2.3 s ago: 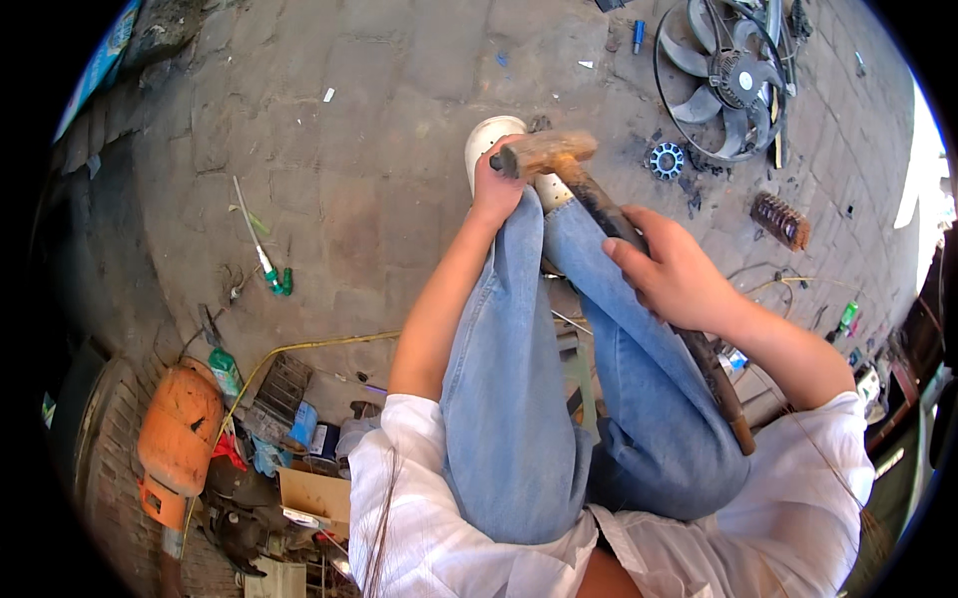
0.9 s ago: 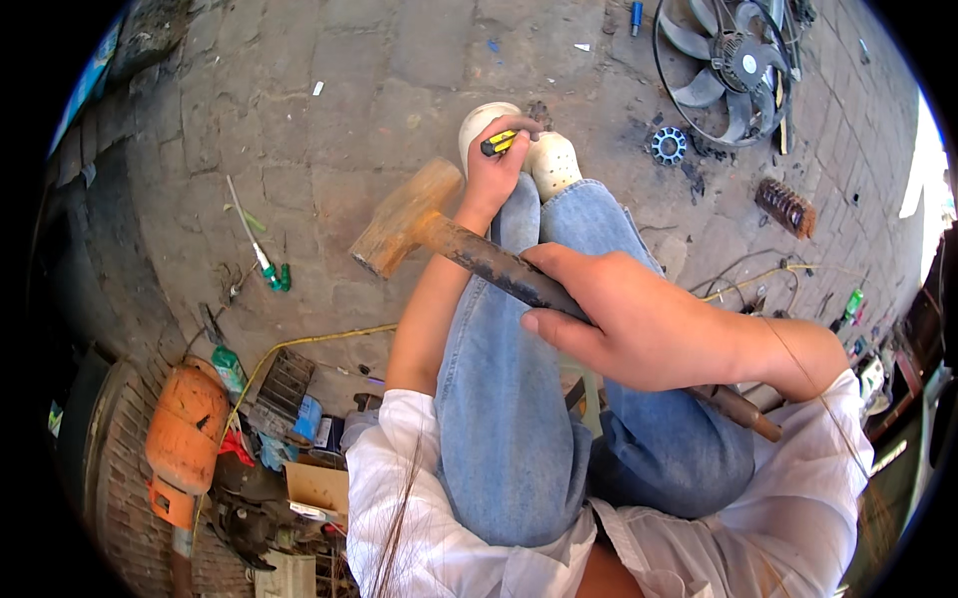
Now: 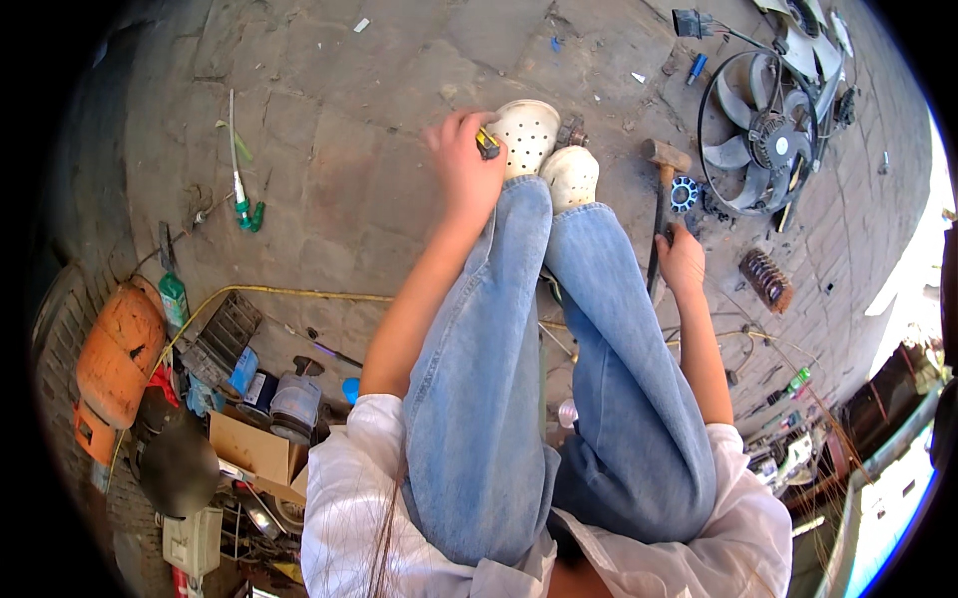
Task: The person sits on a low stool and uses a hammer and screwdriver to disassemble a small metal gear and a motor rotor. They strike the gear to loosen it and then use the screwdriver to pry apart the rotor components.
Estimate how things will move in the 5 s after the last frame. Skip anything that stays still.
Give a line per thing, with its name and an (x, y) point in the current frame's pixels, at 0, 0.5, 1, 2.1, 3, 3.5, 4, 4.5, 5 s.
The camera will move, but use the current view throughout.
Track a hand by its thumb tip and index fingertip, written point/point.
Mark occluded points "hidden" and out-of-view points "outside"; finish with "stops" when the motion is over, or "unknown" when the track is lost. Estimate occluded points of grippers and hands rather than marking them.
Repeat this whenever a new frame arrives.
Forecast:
hammer with dark handle: (662, 206) (642, 214) (642, 214) hidden hidden hidden hidden hidden hidden
yellow and black screwdriver: (486, 142) (493, 161) (456, 163) outside outside outside outside outside outside
slotted metal motor rotor with copper commutator: (572, 133) (571, 134) (702, 150) outside outside outside outside outside outside
left hand: (491, 139)/(491, 118) (502, 164)/(501, 137) (464, 159)/(460, 139) outside outside outside outside outside outside
right hand: (657, 229)/(667, 216) (587, 127)/(572, 114) (711, 183)/(725, 180) outside outside outside outside outside outside

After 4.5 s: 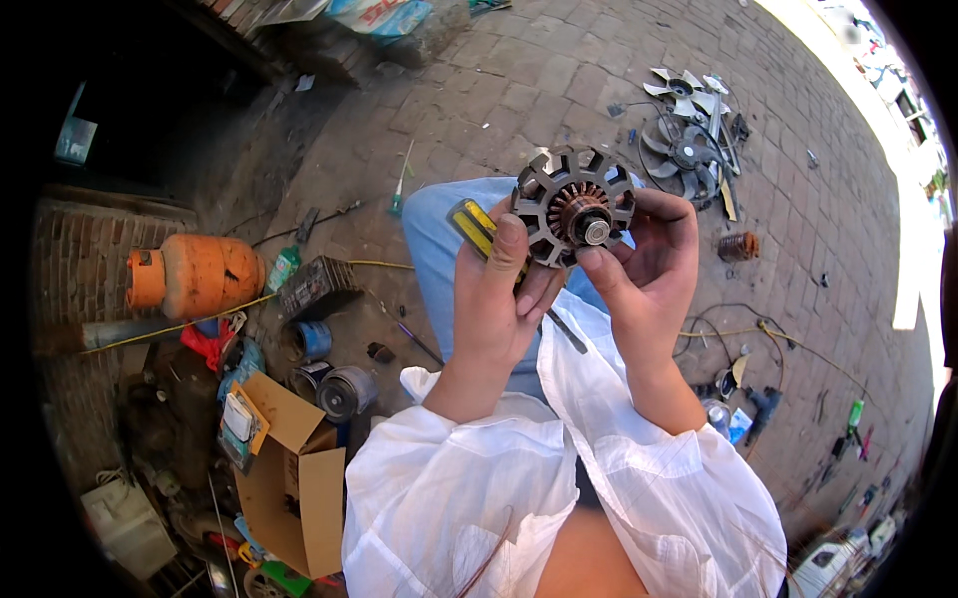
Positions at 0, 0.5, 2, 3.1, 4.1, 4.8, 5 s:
yellow and black screwdriver: (479, 230) (470, 237) (467, 295) (491, 268) (495, 313) (505, 330) (507, 333)
slotted metal motor rotor with copper commutator: (573, 208) (572, 214) (584, 268) (591, 257) (577, 258) stops
left hand: (499, 212)/(553, 195) (492, 224)/(549, 200) (502, 334)/(544, 200) (515, 291)/(550, 218) (544, 345)/(534, 229) (563, 353)/(520, 228) (568, 355)/(527, 225)
right hand: (577, 258)/(636, 195) (574, 265)/(637, 198) (581, 339)/(659, 233) (585, 318)/(675, 206) (603, 307)/(612, 216) (608, 319)/(605, 224) (612, 317)/(603, 227)

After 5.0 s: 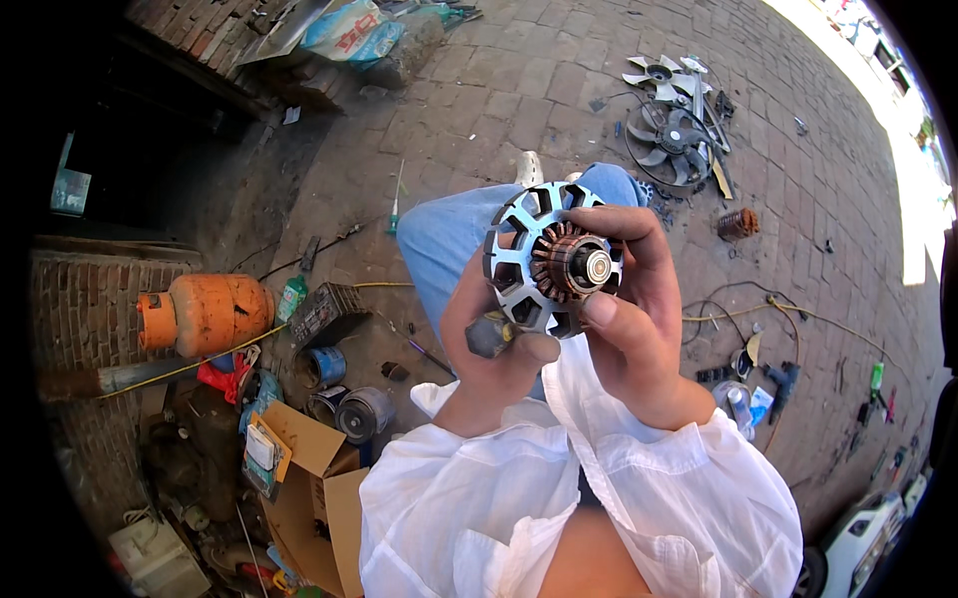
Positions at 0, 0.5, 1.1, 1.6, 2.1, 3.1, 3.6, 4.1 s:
left hand: (547, 350)/(503, 229) (555, 349)/(512, 236) (528, 350)/(511, 240) (525, 353)/(506, 242) (528, 347)/(508, 237) (543, 341)/(522, 247) (551, 343)/(520, 246) (554, 351)/(516, 245)
right hand: (588, 308)/(573, 221) (601, 308)/(584, 216) (560, 303)/(566, 218) (559, 303)/(569, 219) (559, 307)/(573, 219) (565, 304)/(578, 218) (568, 312)/(577, 220) (577, 316)/(583, 217)

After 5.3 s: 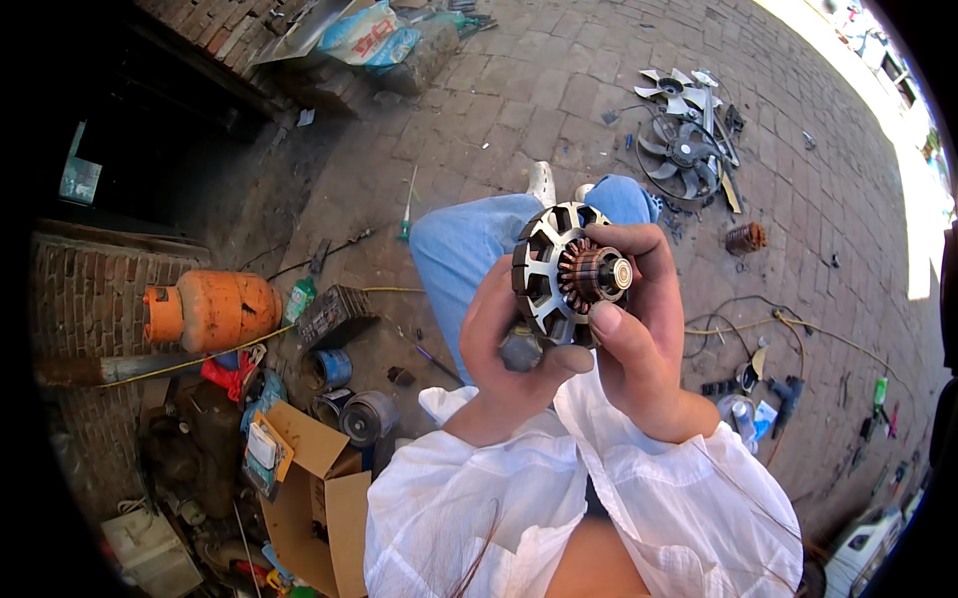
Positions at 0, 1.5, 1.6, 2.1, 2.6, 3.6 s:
yellow and black screwdriver: (521, 350) (495, 325) (495, 323) (493, 314) (499, 325) (514, 359)
slotted metal motor rotor with copper commutator: (572, 272) (571, 272) (570, 271) (563, 260) (559, 263) (591, 296)
left hand: (594, 362)/(547, 269) (534, 342)/(532, 253) (530, 341)/(532, 253) (536, 330)/(528, 237) (551, 333)/(521, 236) (585, 399)/(524, 253)
right hand: (596, 313)/(592, 232) (582, 319)/(600, 236) (583, 320)/(598, 232) (587, 302)/(588, 228) (581, 304)/(585, 224) (609, 347)/(620, 243)

